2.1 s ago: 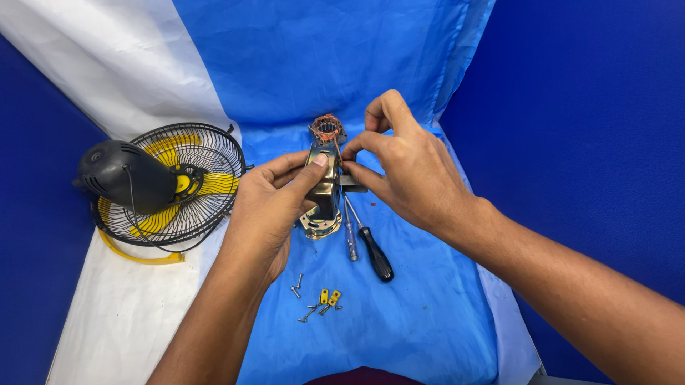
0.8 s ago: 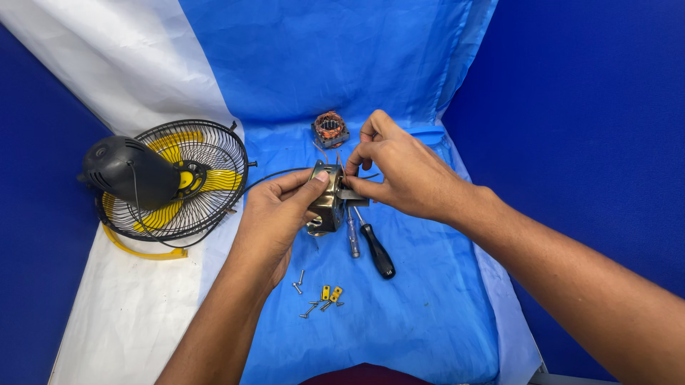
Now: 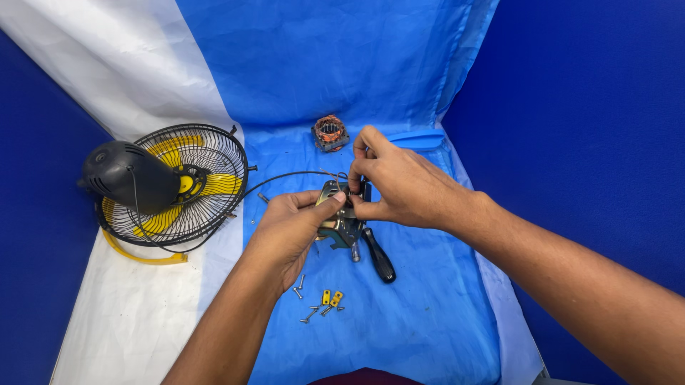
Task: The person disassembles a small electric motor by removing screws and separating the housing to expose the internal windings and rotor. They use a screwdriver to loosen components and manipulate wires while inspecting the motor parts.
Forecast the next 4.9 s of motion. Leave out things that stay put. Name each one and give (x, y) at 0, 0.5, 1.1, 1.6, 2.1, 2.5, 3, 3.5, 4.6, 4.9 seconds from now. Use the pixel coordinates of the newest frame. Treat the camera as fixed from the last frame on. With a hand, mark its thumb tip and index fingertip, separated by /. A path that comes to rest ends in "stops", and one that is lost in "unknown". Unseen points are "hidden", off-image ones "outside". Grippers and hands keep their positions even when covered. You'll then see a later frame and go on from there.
brass motor housing with wires and capacitor: (337, 210) (330, 202) (326, 189) stops
left hand: (343, 196)/(349, 201) (322, 183)/(334, 185) (317, 174)/(331, 176) stops
right hand: (352, 211)/(362, 192) (345, 200)/(358, 187) (349, 185)/(355, 166) stops

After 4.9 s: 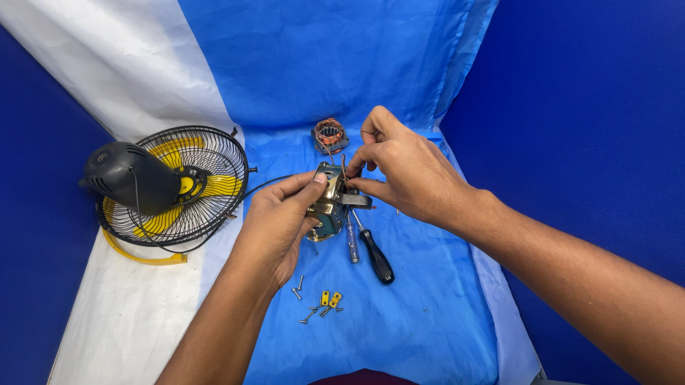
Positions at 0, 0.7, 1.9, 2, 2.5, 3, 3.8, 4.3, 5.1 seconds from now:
brass motor housing with wires and capacitor: (331, 195) (327, 191) (328, 198) (328, 197) (328, 194) (329, 192) (325, 188) (322, 184) (321, 177)
left hand: (322, 177)/(334, 178) (317, 173)/(330, 173) (317, 178)/(331, 179) (317, 177)/(332, 179) (314, 177)/(330, 178) (337, 183)/(339, 176) (344, 181)/(343, 173) (335, 174)/(334, 163) (333, 167)/(329, 156)
right hand: (351, 190)/(356, 173) (347, 186)/(354, 167) (352, 191)/(356, 172) (350, 189)/(356, 172) (349, 189)/(357, 177) (350, 190)/(356, 173) (342, 189)/(356, 168) (337, 182)/(355, 166) (334, 180)/(355, 161)

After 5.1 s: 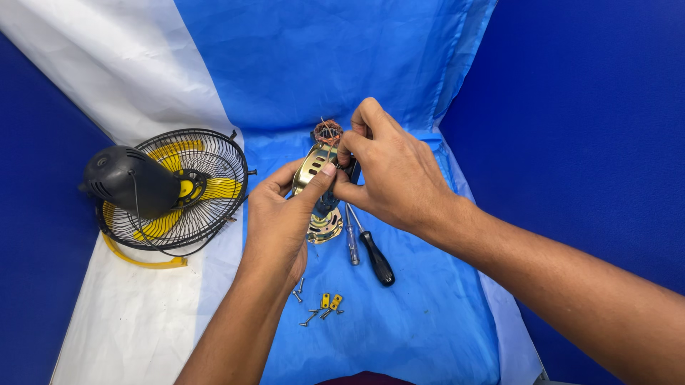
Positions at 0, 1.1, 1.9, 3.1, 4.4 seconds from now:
brass motor housing with wires and capacitor: (318, 178) (312, 174) (276, 213) (293, 176) (293, 174)
clear-handled tester screwdriver: (351, 238) (351, 238) (351, 238) (330, 186) (332, 190)
left hand: (330, 167)/(327, 156) (304, 160)/(315, 157) (265, 193)/(269, 194) (286, 166)/(287, 164) (279, 164)/(284, 164)
right hand: (332, 181)/(352, 161) (344, 171)/(346, 154) (367, 236)/(368, 231) (329, 188)/(320, 182) (322, 192)/(321, 168)

